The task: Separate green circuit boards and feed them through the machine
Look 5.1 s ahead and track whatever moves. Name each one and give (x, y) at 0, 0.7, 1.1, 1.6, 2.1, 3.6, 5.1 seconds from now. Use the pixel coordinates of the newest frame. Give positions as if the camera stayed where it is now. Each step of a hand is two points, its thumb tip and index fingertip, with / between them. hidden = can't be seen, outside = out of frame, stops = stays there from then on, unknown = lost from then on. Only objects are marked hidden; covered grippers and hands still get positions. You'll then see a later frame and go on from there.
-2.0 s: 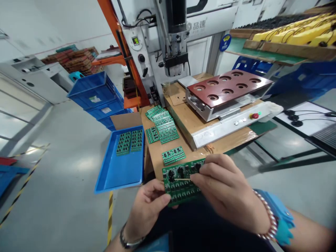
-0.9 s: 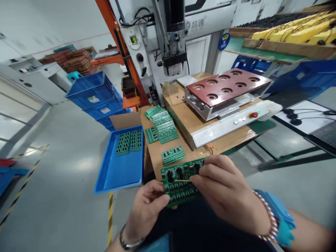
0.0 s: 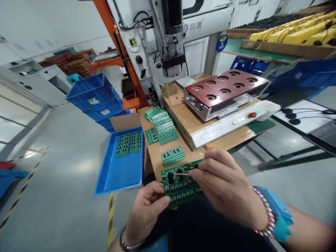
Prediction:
thin wooden stick: (182, 174) (180, 175) (178, 178) (181, 177) (180, 183) (188, 175) (188, 178)
right hand: (199, 175)/(190, 175) (197, 178)/(189, 177) (195, 181)/(187, 181) (197, 179)/(189, 178) (197, 185)/(190, 186) (206, 178)/(197, 177) (205, 181)/(196, 180)

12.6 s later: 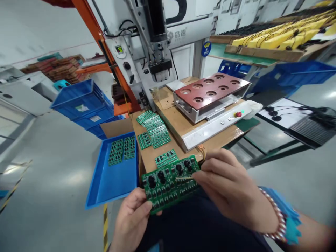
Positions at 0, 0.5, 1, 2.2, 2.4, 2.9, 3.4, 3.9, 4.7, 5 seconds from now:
thin wooden stick: (184, 178) (188, 167) (189, 172) (190, 174) (190, 174) (190, 171) (190, 171) (188, 172) stops
right hand: (202, 180)/(194, 181) (204, 170)/(196, 170) (205, 173)/(198, 175) (207, 176)/(200, 176) (207, 175)/(199, 176) (208, 175)/(199, 174) (206, 173)/(198, 174) (205, 174)/(197, 175) (206, 179)/(197, 179) (207, 177)/(198, 177)

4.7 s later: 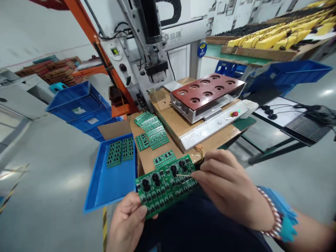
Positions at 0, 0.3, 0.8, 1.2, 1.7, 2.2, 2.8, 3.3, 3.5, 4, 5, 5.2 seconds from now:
right hand: (201, 179)/(192, 179) (202, 178)/(193, 178) (205, 178)/(197, 178) (205, 176)/(197, 177) (205, 176)/(197, 176) (206, 174)/(198, 175) (205, 174)/(196, 175) (201, 174)/(193, 176) (201, 176)/(193, 178) (199, 179)/(191, 180) (199, 181)/(193, 181) (202, 179)/(195, 180)

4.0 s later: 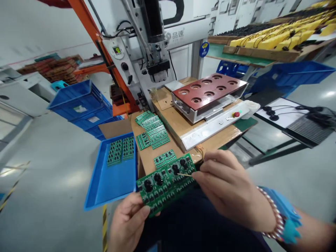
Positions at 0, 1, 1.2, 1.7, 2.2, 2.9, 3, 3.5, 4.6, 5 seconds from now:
thin wooden stick: (185, 175) (185, 176) (188, 174) (186, 176) (189, 174) (196, 169) stops
left hand: (149, 204)/(149, 201) (149, 203)/(149, 202) (147, 203)/(148, 203) (147, 205)/(148, 205) (146, 203)/(145, 205) stops
right hand: (201, 179)/(193, 180) (201, 181)/(195, 181) (204, 179)/(197, 180) (203, 180)/(195, 181) (205, 177)/(197, 178) (214, 174)/(205, 175) stops

